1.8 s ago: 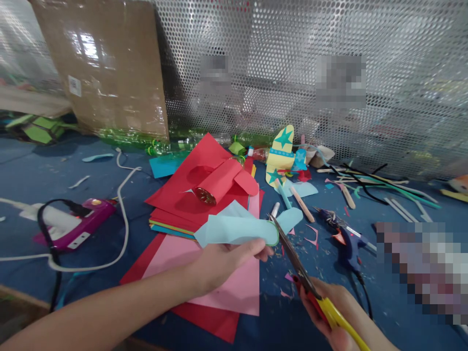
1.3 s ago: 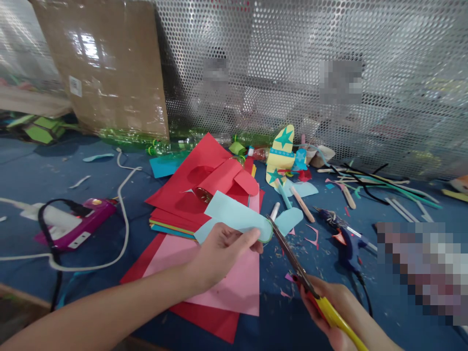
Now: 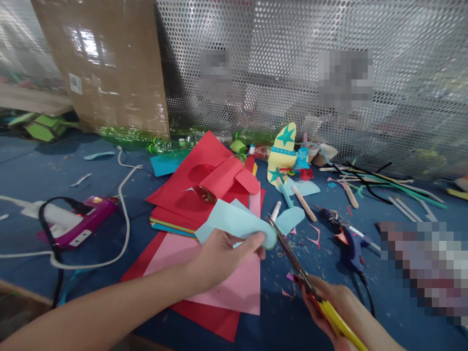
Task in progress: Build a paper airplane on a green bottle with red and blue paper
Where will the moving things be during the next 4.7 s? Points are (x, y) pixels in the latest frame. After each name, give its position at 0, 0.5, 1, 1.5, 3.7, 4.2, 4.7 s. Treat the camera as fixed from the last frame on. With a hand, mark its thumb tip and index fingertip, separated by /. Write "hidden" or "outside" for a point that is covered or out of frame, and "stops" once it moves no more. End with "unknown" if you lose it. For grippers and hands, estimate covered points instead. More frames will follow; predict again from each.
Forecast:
scissors with yellow and red handles: (306, 283) (307, 284) (312, 278) (318, 234) hidden hidden (315, 276)
light blue paper strip with green-edged tip: (242, 222) (241, 220) (241, 218) (249, 229) (260, 207) (262, 205) (284, 226)
left hand: (263, 234)/(263, 250) (265, 235)/(264, 248) (264, 233)/(262, 249) (269, 240)/(268, 251) (258, 211)/(259, 219) (257, 211)/(255, 220) (275, 232)/(271, 239)
right hand: (343, 336)/(291, 299) (340, 336)/(290, 294) (332, 330)/(313, 311) (315, 248)/(323, 241) unknown

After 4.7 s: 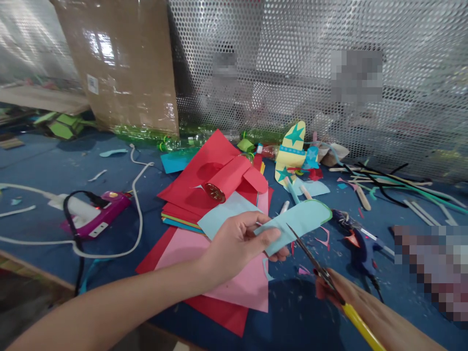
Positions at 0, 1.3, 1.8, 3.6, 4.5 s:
scissors with yellow and red handles: (324, 276) (314, 272) (314, 274) (343, 243) (335, 249)
light blue paper strip with green-edged tip: (294, 224) (297, 232) (295, 231) (265, 217) (268, 236)
left hand: (285, 230)/(280, 237) (287, 237)/(285, 247) (286, 237)/(284, 247) (271, 226)/(269, 223) (273, 237)/(269, 227)
right hand: (337, 347)/(307, 273) outside/(305, 277) outside/(301, 277) (337, 255)/(351, 255) (333, 262)/(345, 269)

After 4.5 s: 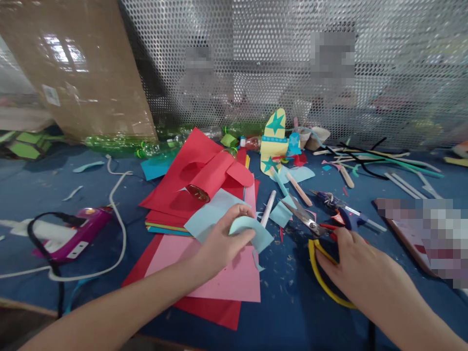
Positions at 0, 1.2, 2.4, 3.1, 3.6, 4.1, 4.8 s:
scissors with yellow and red handles: (318, 232) (313, 217) (322, 220) stops
light blue paper strip with green-edged tip: (252, 230) (272, 236) (333, 189) (308, 290) (301, 279) (290, 257) (293, 265)
short rounded light blue paper piece: (282, 213) (282, 213) (286, 203) (285, 206) (284, 204) (287, 210) (300, 208)
left hand: (258, 230)/(254, 221) (270, 237)/(274, 225) (278, 219)/(279, 217) (286, 228)/(279, 223) (281, 227)/(273, 227) (280, 232)/(270, 230) (277, 231)/(267, 218)
right hand: (321, 244)/(332, 248) (308, 226)/(309, 224) (319, 208)/(319, 209) (319, 253)/(301, 252) (311, 246)/(294, 242) (307, 242)/(304, 235) (301, 237)/(304, 244)

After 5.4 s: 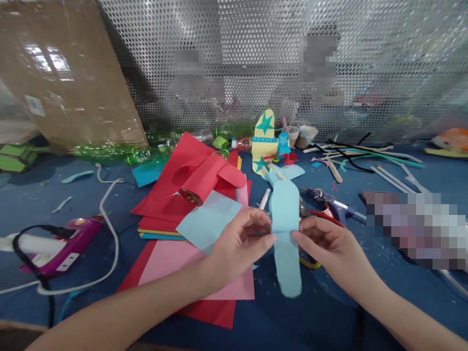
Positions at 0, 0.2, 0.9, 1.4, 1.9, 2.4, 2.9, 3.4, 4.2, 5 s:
scissors with yellow and red handles: (307, 215) (307, 215) (300, 216) (302, 218) (297, 237) (292, 248) (291, 249) (292, 248) (300, 210) (300, 210)
light blue paper strip with green-edged tip: (288, 263) (293, 276) (267, 235) (258, 219) (245, 199) (255, 216) (258, 220) (256, 218) (273, 239) (286, 229)
short rounded light blue paper piece: (285, 206) (273, 205) (260, 212) (260, 212) (260, 212) (260, 212) (260, 212) (260, 212) (260, 212) (266, 216)
left hand: (274, 236)/(269, 229) (265, 221)/(260, 217) (272, 231)/(265, 243) (263, 214)/(262, 222) (246, 198)/(244, 210) (256, 212)/(253, 227) (260, 217)/(258, 232) (260, 215)/(259, 226) (266, 225)/(261, 221) (266, 230)/(264, 213)
right hand: (288, 235)/(293, 239) (285, 233)/(283, 229) (298, 225)/(306, 228) (305, 230)/(314, 228) (312, 273)/(294, 230) (298, 304)/(281, 236) (304, 300)/(282, 232) (306, 295)/(301, 272) (290, 229)/(293, 222) (289, 223)/(293, 218)

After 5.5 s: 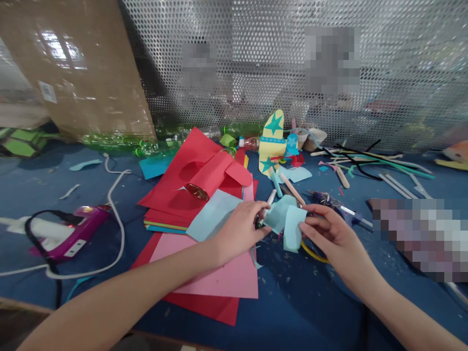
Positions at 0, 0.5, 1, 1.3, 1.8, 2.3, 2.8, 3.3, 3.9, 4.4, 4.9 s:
dark blue hot glue gun: (333, 205) (333, 205) (333, 205) (333, 205) (333, 205) (333, 205) (333, 205) (333, 205) (337, 209) (337, 195) (374, 225)
light blue paper strip with green-edged tip: (294, 228) (306, 233) (293, 255) (294, 254) (294, 259) (288, 259) (285, 259) (283, 257) (274, 241) (270, 236) (268, 230)
short rounded light blue paper piece: (279, 214) (283, 214) (283, 208) (285, 202) (287, 211) (292, 211) (293, 210) (289, 207) (277, 196) (269, 194) (268, 189)
left hand: (269, 228)/(271, 213) (271, 223)/(270, 219) (282, 230)/(278, 225) (282, 232)/(277, 228) (287, 237)/(283, 228) (285, 239)/(283, 235) (280, 237)/(276, 222) (279, 237)/(286, 233) (269, 224)/(269, 226) (266, 220)/(265, 222) (261, 217)/(264, 218)
right hand: (300, 222)/(303, 211) (314, 218)/(310, 222) (294, 233)/(300, 243) (293, 232)/(300, 242) (295, 234)/(299, 240) (295, 234)/(304, 246) (293, 234)/(302, 247) (293, 242)/(299, 246) (336, 214)/(355, 234) (334, 201)/(341, 203) (334, 232)/(328, 230)

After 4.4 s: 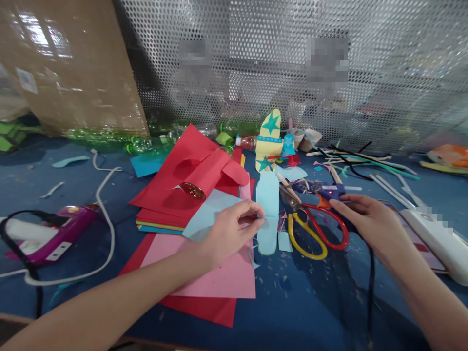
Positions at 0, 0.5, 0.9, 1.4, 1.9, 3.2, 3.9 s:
dark blue hot glue gun: (333, 195) (371, 224) (326, 257) (318, 256) (313, 256) (320, 253) (319, 256)
light blue paper strip with green-edged tip: (268, 236) (266, 230) stops
left hand: (264, 220)/(263, 222) (259, 217)/(261, 218) stops
right hand: (330, 201)/(337, 203) (331, 232)/(325, 229) (306, 262)/(301, 247) (305, 264)/(296, 250) (301, 262)/(299, 248) (314, 270)/(299, 253) (315, 279)/(300, 273)

